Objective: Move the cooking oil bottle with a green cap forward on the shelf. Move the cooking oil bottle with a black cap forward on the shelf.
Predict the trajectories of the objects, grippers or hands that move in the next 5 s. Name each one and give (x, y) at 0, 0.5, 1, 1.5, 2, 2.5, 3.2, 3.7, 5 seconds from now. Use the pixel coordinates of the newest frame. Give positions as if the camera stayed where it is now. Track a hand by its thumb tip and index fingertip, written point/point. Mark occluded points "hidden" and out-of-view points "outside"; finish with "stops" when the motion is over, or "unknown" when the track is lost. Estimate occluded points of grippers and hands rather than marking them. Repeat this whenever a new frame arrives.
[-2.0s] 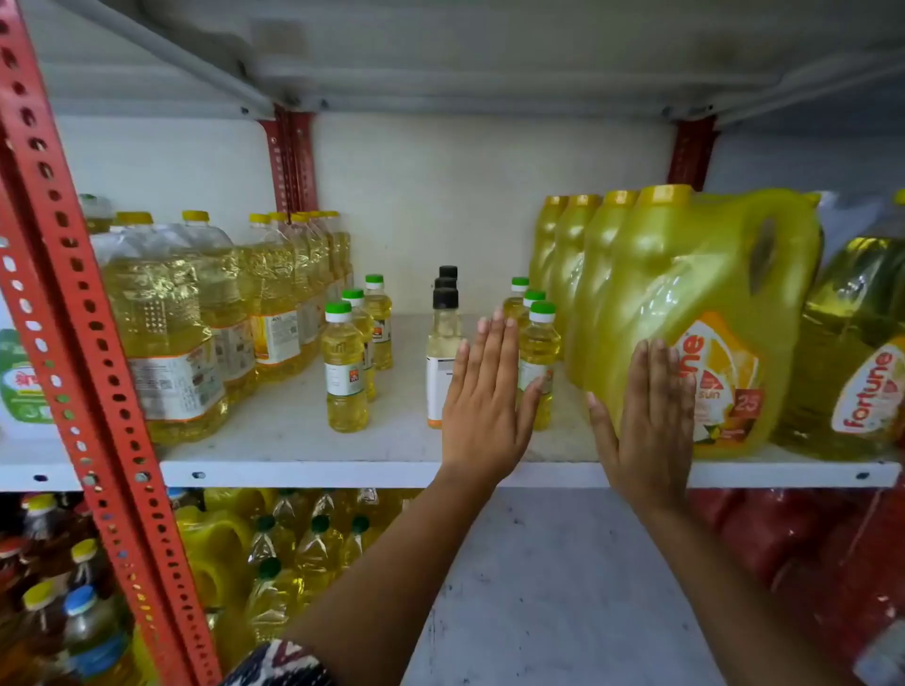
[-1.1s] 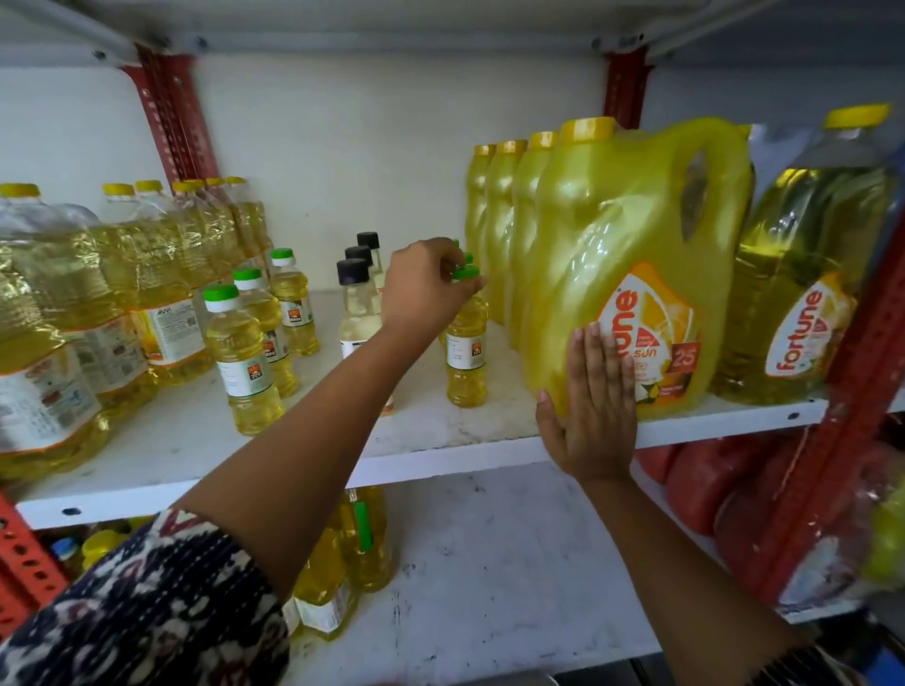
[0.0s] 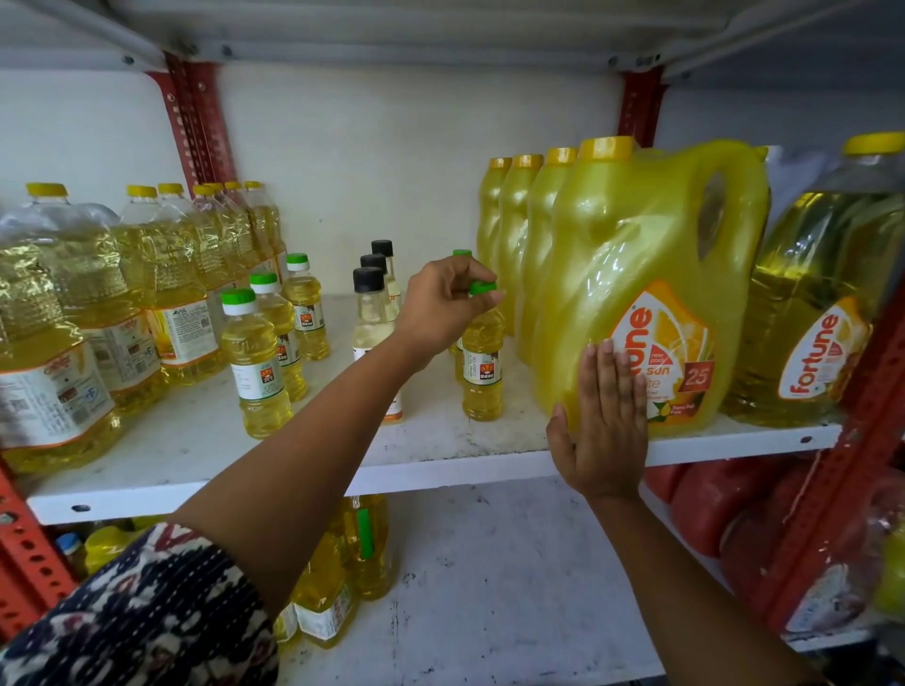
small oil bottle with green cap: (482, 355) (494, 380) stops
square oil bottle with black cap: (373, 339) (373, 339) (373, 339) (373, 339) (376, 354) (377, 354) (374, 354) (376, 354) (370, 378)
left hand: (500, 296)/(492, 284) (509, 310)/(505, 301) (504, 329)/(503, 294) (493, 330)/(502, 296) (389, 283)/(384, 259) (381, 284)/(386, 266) (395, 284)/(368, 271) (375, 287)/(379, 276) (370, 316)/(367, 280)

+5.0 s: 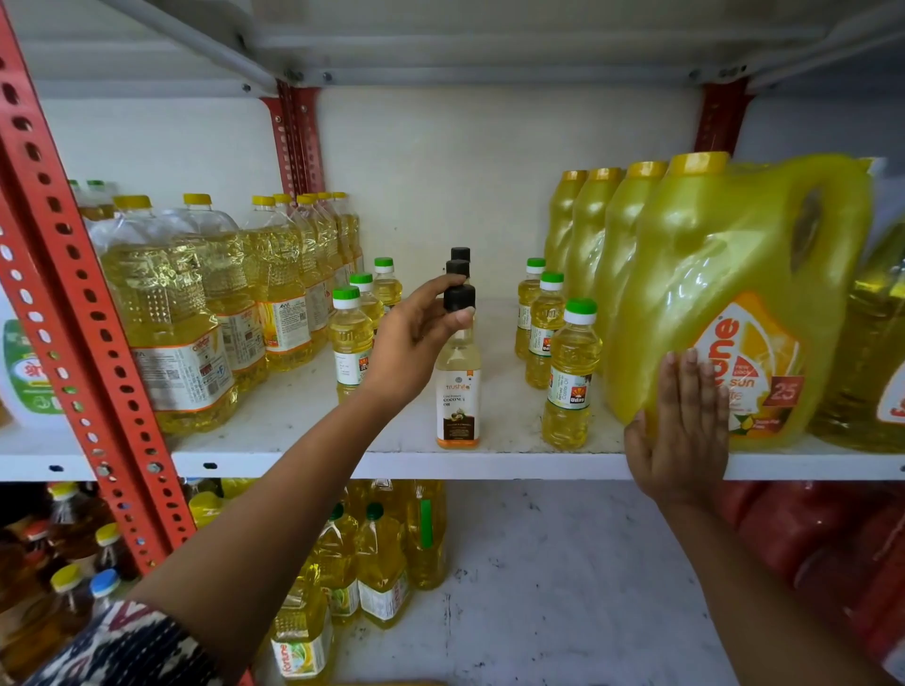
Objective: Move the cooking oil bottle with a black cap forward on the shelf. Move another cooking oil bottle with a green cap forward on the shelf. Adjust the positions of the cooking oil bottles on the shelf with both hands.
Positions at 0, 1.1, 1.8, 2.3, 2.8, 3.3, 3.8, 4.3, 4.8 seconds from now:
small oil bottle with green cap: (352, 351) (354, 356) (356, 357) (350, 357) (338, 371) (332, 377) stops
left hand: (466, 314)/(462, 282) (381, 295)/(342, 287) (369, 297)/(354, 279) (359, 302)/(353, 295) (343, 314)/(340, 305) (339, 316)/(332, 320) (364, 372)/(328, 335) (365, 429)/(328, 395) (363, 427)/(322, 398)
right hand: (646, 409)/(681, 353) (645, 410)/(682, 352) (644, 409)/(682, 352) (647, 411)/(683, 353) (647, 409)/(684, 354) (647, 410)/(682, 355) (600, 417)/(644, 363) (434, 427)/(502, 386) (430, 432)/(470, 417)

